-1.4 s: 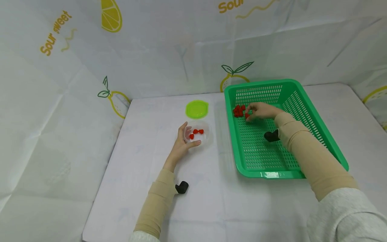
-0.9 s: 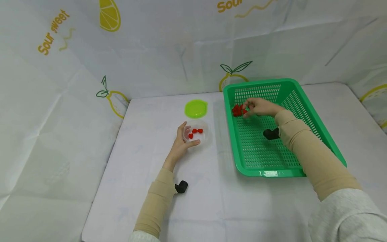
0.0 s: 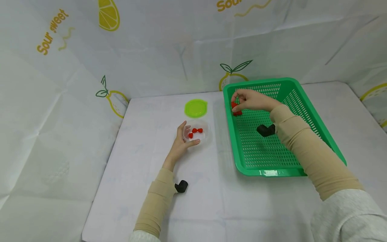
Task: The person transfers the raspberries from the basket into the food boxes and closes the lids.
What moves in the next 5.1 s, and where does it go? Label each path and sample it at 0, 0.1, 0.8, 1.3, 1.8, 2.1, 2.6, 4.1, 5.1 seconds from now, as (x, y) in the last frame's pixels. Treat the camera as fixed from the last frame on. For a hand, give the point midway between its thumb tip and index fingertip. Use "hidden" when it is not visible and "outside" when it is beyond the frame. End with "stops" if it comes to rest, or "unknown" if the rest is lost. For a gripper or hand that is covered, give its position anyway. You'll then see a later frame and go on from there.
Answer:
red raspberry: (233, 105) (232, 104) (211, 104) (196, 108) (191, 114) (191, 118) (194, 124) (202, 127) (202, 139)
right hand: (236, 106) (235, 106) (214, 106) (200, 110) (195, 115) (195, 119) (198, 125) (206, 129) (205, 129)

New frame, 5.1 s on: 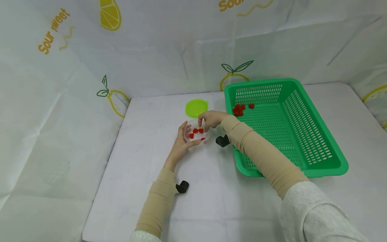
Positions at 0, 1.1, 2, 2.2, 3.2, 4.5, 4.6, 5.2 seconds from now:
red raspberry: hidden hidden hidden hidden (244, 112) (246, 111) (246, 110) (241, 103)
right hand: (206, 129) (207, 118) (240, 101) (244, 103) (248, 114) (250, 112) (250, 112) (246, 105)

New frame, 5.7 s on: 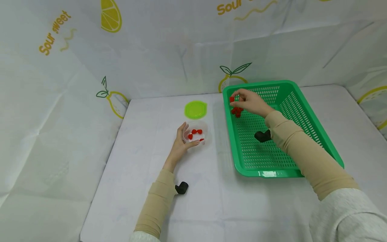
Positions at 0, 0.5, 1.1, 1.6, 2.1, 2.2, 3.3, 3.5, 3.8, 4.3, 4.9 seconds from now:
red raspberry: (232, 99) (221, 98) (204, 96) (193, 101) (190, 115) (189, 117) (191, 132) (191, 133) (192, 133) (197, 139) (197, 139)
right hand: (235, 100) (226, 100) (207, 97) (198, 103) (194, 117) (193, 120) (195, 134) (196, 135) (195, 135) (195, 135) (193, 131)

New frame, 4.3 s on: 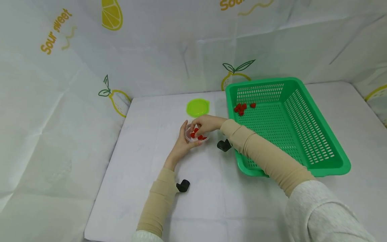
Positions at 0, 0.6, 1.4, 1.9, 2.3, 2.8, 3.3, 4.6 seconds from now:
right hand: (198, 134) (195, 130) (203, 112) (228, 96) (240, 95) (244, 106) (245, 112) (245, 117)

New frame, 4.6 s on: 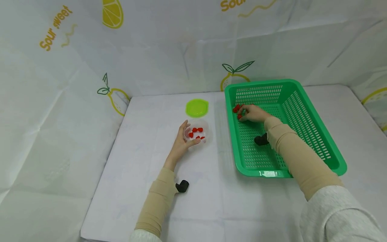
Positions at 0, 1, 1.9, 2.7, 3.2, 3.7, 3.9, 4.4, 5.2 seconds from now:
red raspberry: (239, 116) (237, 108) (225, 100) (201, 103) (191, 109) (196, 119) (199, 122) (202, 125) (204, 134)
right hand: (244, 117) (242, 110) (228, 101) (203, 103) (194, 110) (200, 120) (202, 123) (206, 126) (207, 128)

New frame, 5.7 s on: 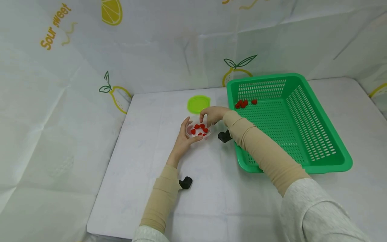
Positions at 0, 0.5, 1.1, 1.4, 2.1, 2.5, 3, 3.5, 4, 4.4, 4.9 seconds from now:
right hand: (208, 125) (205, 123) (207, 111) (216, 100) (241, 89) (244, 96) (244, 102) (242, 107) (242, 109) stops

